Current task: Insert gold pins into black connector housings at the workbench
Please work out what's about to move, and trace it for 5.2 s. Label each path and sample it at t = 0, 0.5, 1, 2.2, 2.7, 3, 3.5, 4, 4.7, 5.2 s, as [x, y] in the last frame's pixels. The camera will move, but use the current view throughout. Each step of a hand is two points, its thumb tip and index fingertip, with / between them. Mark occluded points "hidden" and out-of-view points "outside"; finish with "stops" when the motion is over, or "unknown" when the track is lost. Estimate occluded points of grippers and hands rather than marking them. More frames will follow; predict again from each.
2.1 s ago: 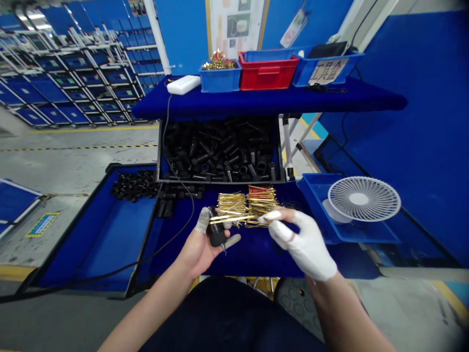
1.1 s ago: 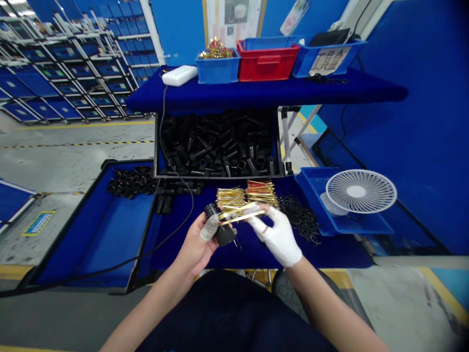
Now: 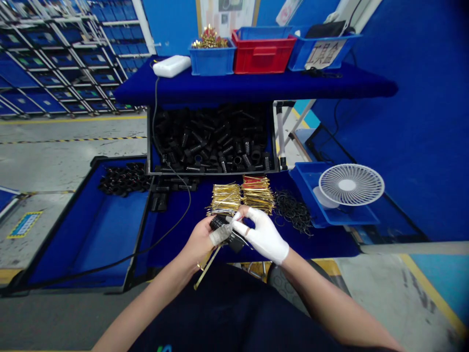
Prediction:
black connector housing: [228, 233] [220, 220] [217, 213] [220, 214] [211, 192] [225, 180] [229, 183] [236, 190] [224, 205] [215, 211]
gold pin with red wire: [208, 264] [211, 252] [207, 242] [238, 194] [237, 164] [221, 165] hidden hidden hidden [212, 203]
left hand: [233, 230]/[230, 224] [226, 216]/[224, 213] [216, 201]/[216, 208] [217, 198]/[213, 194] [210, 178]/[206, 163] [213, 157]/[222, 165] [231, 168]/[227, 166] [243, 176]/[238, 172] [235, 185]/[230, 183] [202, 187]/[215, 189]
right hand: [234, 223]/[237, 227] [308, 195]/[288, 223] [221, 216]/[218, 207] [229, 199]/[227, 197] [236, 190]/[217, 207] [228, 196]/[229, 179] [232, 198]/[233, 181] [249, 193]/[234, 208] [246, 223]/[232, 211] [245, 219]/[242, 220]

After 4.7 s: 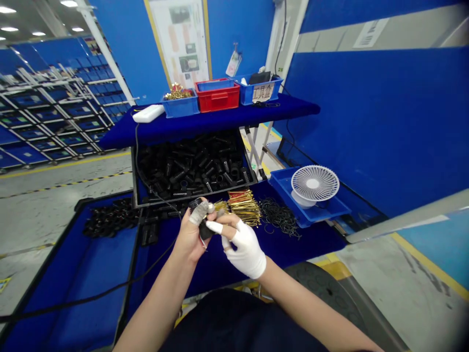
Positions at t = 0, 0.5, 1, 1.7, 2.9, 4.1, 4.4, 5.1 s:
black connector housing: [202, 221] [192, 227] [205, 221] [200, 245] [190, 253] [265, 229] [271, 234] [261, 237]
gold pin with red wire: hidden [189, 221] [206, 219] [199, 242] hidden [265, 231] hidden hidden
left hand: [206, 202]/[205, 200] [178, 208]/[191, 208] [201, 215]/[200, 210] [217, 248]/[212, 231] [199, 241]/[205, 241] [278, 238]/[267, 215] [279, 240]/[278, 221] [269, 227]/[263, 220]
right hand: [226, 234]/[209, 224] [231, 233]/[230, 235] [208, 236]/[214, 226] [252, 215]/[231, 244] [209, 238]/[203, 245] [281, 243]/[281, 232] [272, 241]/[276, 224] [297, 232]/[297, 228]

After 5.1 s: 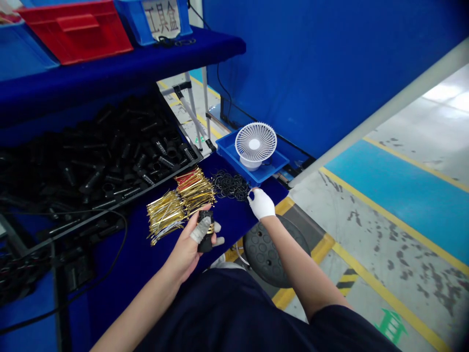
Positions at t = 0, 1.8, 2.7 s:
black connector housing: [206, 232] [203, 235] [169, 234]
left hand: [209, 219]/[209, 207] [200, 220]/[213, 217] [177, 228]/[174, 222]
right hand: [250, 198]/[250, 193] [202, 244]/[198, 226] [190, 218]/[188, 217]

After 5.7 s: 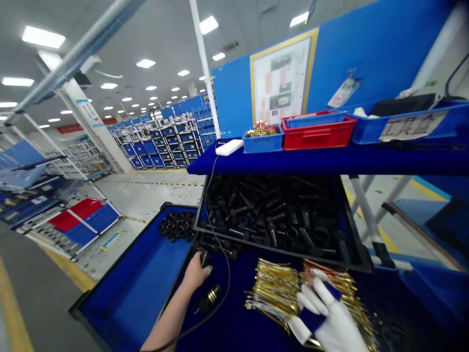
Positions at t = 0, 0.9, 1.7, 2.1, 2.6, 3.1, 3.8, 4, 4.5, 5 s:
black connector housing: [204, 258] [267, 315] outside outside outside outside [287, 324] [291, 340] [271, 311] [271, 307]
gold pin with white wire: hidden [285, 323] outside outside outside outside outside [259, 313] hidden hidden
left hand: [215, 265]/[209, 256] [258, 283]/[277, 301] [284, 322]/[297, 347] [297, 336]/[306, 335] outside [306, 341]/outside [280, 303]/[287, 310] [281, 301]/[285, 308] [261, 282]/[276, 295] [265, 281]/[280, 292]
right hand: [313, 276]/[311, 277] [285, 322]/[287, 331] outside/[302, 337] outside outside outside [323, 319]/[317, 317] [317, 299]/[317, 296] [337, 305]/[335, 304] [429, 347]/[424, 349]

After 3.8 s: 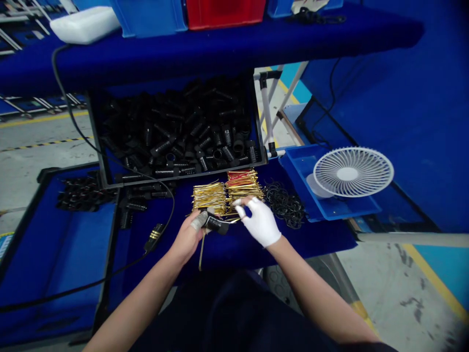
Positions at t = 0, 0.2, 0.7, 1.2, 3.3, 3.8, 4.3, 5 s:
black connector housing: [215, 224] [218, 232] [204, 221] [203, 219] hidden hidden [99, 274] [146, 283]
gold pin with white wire: [202, 250] [192, 230] hidden hidden hidden hidden [129, 248] [172, 279]
gold pin with wire: hidden hidden hidden hidden hidden hidden [124, 235] [165, 262]
left hand: [209, 213]/[216, 214] [209, 213]/[214, 213] [194, 205]/[207, 208] [196, 204]/[209, 205] unknown
right hand: [239, 206]/[236, 207] [237, 194]/[237, 193] [248, 193]/[247, 193] [289, 191]/[286, 193] unknown

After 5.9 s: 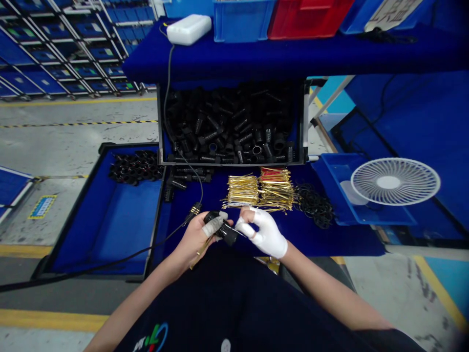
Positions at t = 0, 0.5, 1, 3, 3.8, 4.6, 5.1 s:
black connector housing: [222, 230] [227, 239] [225, 219] [222, 214] [241, 222] [229, 225] [228, 237]
gold pin with white wire: [198, 256] [210, 263] [196, 223] [241, 204] [224, 249] [219, 257] [218, 260]
gold pin with wire: [201, 250] [212, 254] [199, 216] [239, 200] [218, 236] [224, 247] [222, 253]
gold pin with red wire: hidden hidden [274, 175] [240, 193] [221, 234] [225, 247] [222, 254]
left hand: [225, 218]/[225, 217] [225, 228]/[225, 234] [220, 205]/[217, 203] [220, 202]/[223, 196] [234, 214]/[229, 198] [234, 219]/[230, 215] [234, 225]/[229, 235]
right hand: [240, 225]/[244, 234] [258, 218]/[244, 233] [276, 177]/[271, 176] [252, 195]/[249, 193] [247, 213]/[251, 216] [307, 195]/[294, 217] [270, 213]/[258, 230]

